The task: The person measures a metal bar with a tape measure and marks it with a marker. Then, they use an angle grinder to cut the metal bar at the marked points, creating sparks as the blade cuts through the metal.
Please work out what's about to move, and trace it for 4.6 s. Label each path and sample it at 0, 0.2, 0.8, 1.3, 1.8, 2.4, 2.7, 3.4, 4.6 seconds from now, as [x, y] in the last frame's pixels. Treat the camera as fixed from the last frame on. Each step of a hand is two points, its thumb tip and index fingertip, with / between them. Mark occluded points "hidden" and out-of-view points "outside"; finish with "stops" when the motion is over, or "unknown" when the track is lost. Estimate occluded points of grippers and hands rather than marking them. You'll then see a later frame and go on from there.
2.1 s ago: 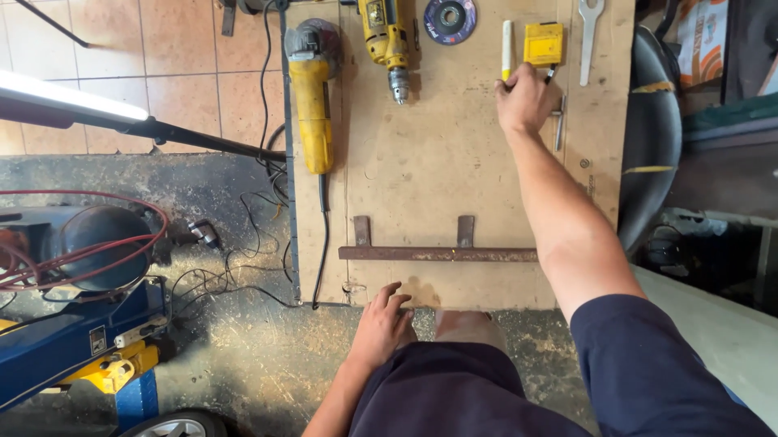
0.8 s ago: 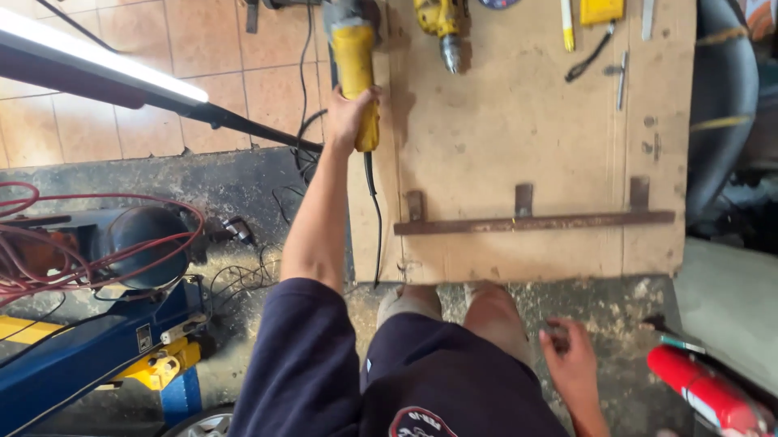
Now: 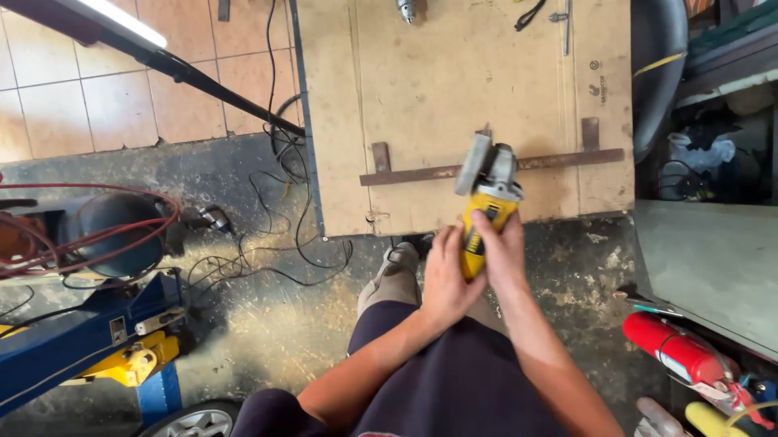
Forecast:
yellow angle grinder: [486, 204] [507, 230] [520, 255] stops
rusty metal bar with three tabs: [492, 166] [492, 166] [492, 170] [493, 173] [488, 186] [490, 187] stops
left hand: [482, 266]/[459, 224] [518, 304]/[488, 259] [443, 181]/[432, 162] [443, 190]/[437, 173] [442, 200]/[430, 183] [445, 205]/[431, 185] [442, 204]/[431, 187] stops
right hand: [470, 210]/[486, 199] [516, 232]/[505, 224] [537, 254]/[508, 242] [532, 246]/[505, 238] [525, 239]/[507, 236] [508, 247]/[512, 236] [505, 250]/[508, 247] [499, 248]/[511, 253] [495, 246]/[510, 253]

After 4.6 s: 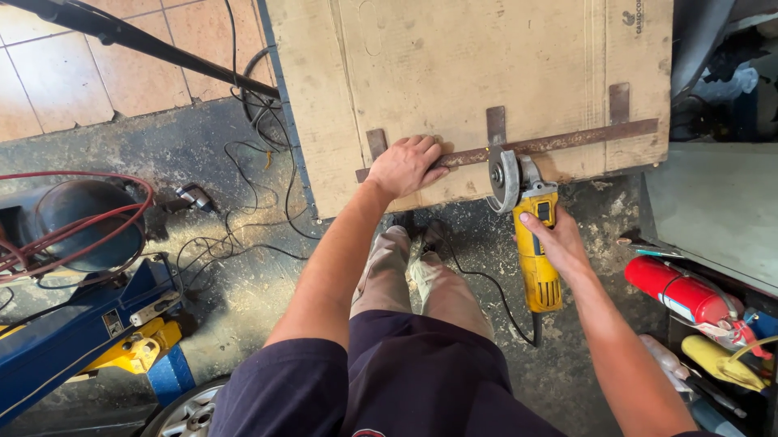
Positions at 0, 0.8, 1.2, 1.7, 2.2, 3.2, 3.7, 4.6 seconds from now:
yellow angle grinder: [532, 228] [532, 226] [530, 227] [533, 221] [535, 220] [535, 216] [534, 213] [532, 201]
right hand: [511, 221]/[526, 225] [509, 219]/[527, 224] [512, 215]/[529, 221] [507, 214]/[524, 218] [517, 210]/[533, 213] [510, 209]/[529, 215] [518, 202]/[535, 205] [512, 192]/[529, 198]

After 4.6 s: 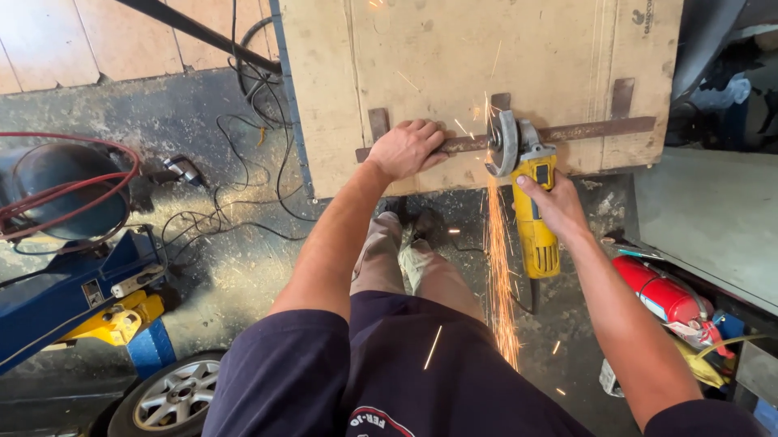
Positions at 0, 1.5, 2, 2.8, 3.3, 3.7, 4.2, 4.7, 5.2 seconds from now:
yellow angle grinder: [532, 192] [527, 213] [525, 213] [525, 209] [525, 207] stops
right hand: [514, 182]/[529, 189] [508, 205]/[521, 210] [507, 206]/[520, 212] [504, 203]/[520, 208] [514, 196]/[529, 199] [510, 194]/[525, 198] [514, 192]/[528, 195] [513, 187]/[529, 192] [507, 194]/[520, 195]

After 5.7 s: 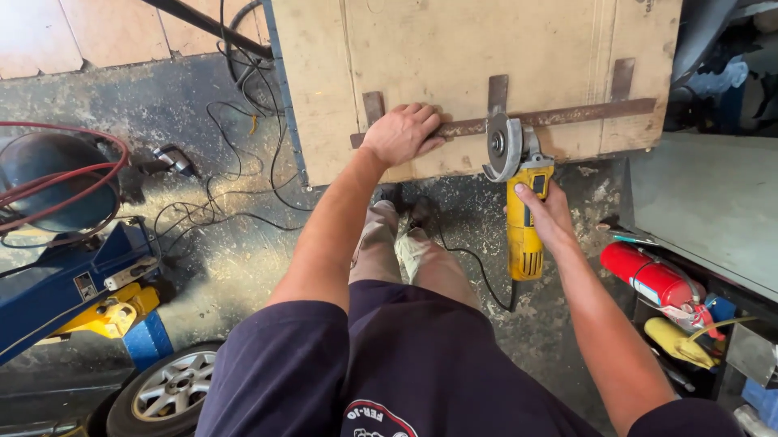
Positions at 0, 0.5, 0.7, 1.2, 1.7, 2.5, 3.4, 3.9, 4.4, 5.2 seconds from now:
yellow angle grinder: [524, 195] [522, 194] [522, 189] [525, 188] [527, 182] [525, 180] [531, 218] [529, 214] [526, 215] [538, 242]
left hand: [445, 144]/[436, 123] [446, 143]/[437, 123] [447, 142]/[437, 122] [448, 144]/[439, 123] [449, 144]/[438, 122] [446, 143]/[436, 123] [446, 145]/[434, 123] [441, 151]/[427, 126] [438, 148]/[432, 121] [484, 98]/[503, 108]
right hand: [506, 187]/[517, 193] [505, 188]/[516, 194] [514, 178]/[525, 183] [511, 178]/[525, 182] [513, 169]/[529, 175] [511, 166]/[526, 171] [513, 207]/[520, 213] [515, 203]/[522, 208] [511, 204]/[518, 209] [540, 234]/[531, 230]

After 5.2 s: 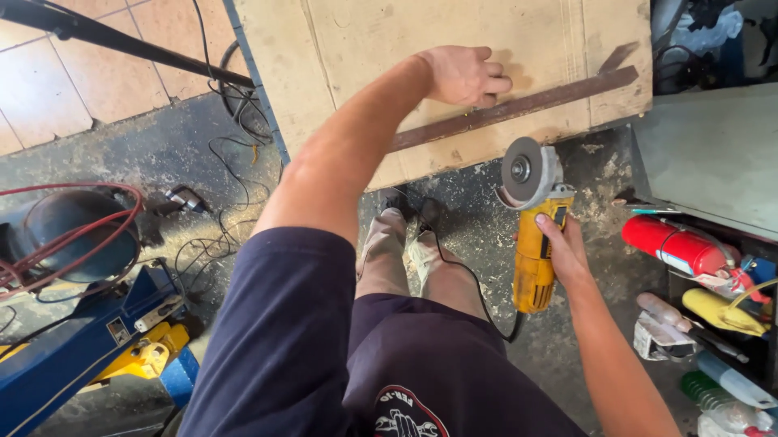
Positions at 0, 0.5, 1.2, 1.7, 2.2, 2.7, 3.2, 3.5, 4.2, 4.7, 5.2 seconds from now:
yellow angle grinder: [536, 226] [600, 252] [571, 235] [514, 187] [502, 175] [497, 172] [498, 171] [498, 172] [495, 171] [497, 169] [497, 164]
rusty metal bar with three tabs: [489, 115] [464, 118] [447, 106] [441, 109] stops
left hand: [460, 92]/[480, 98] [436, 111]/[444, 106] [434, 114]/[441, 108] [431, 129]/[425, 106] stops
right hand: [536, 217]/[528, 215] [613, 251]/[587, 234] [580, 226]/[555, 230] [497, 181]/[500, 179] [484, 169]/[495, 173] [478, 167]/[491, 172] [479, 168]/[493, 172] [479, 168]/[492, 171] [475, 164]/[490, 168] [482, 160]/[498, 164] [483, 154]/[500, 157]

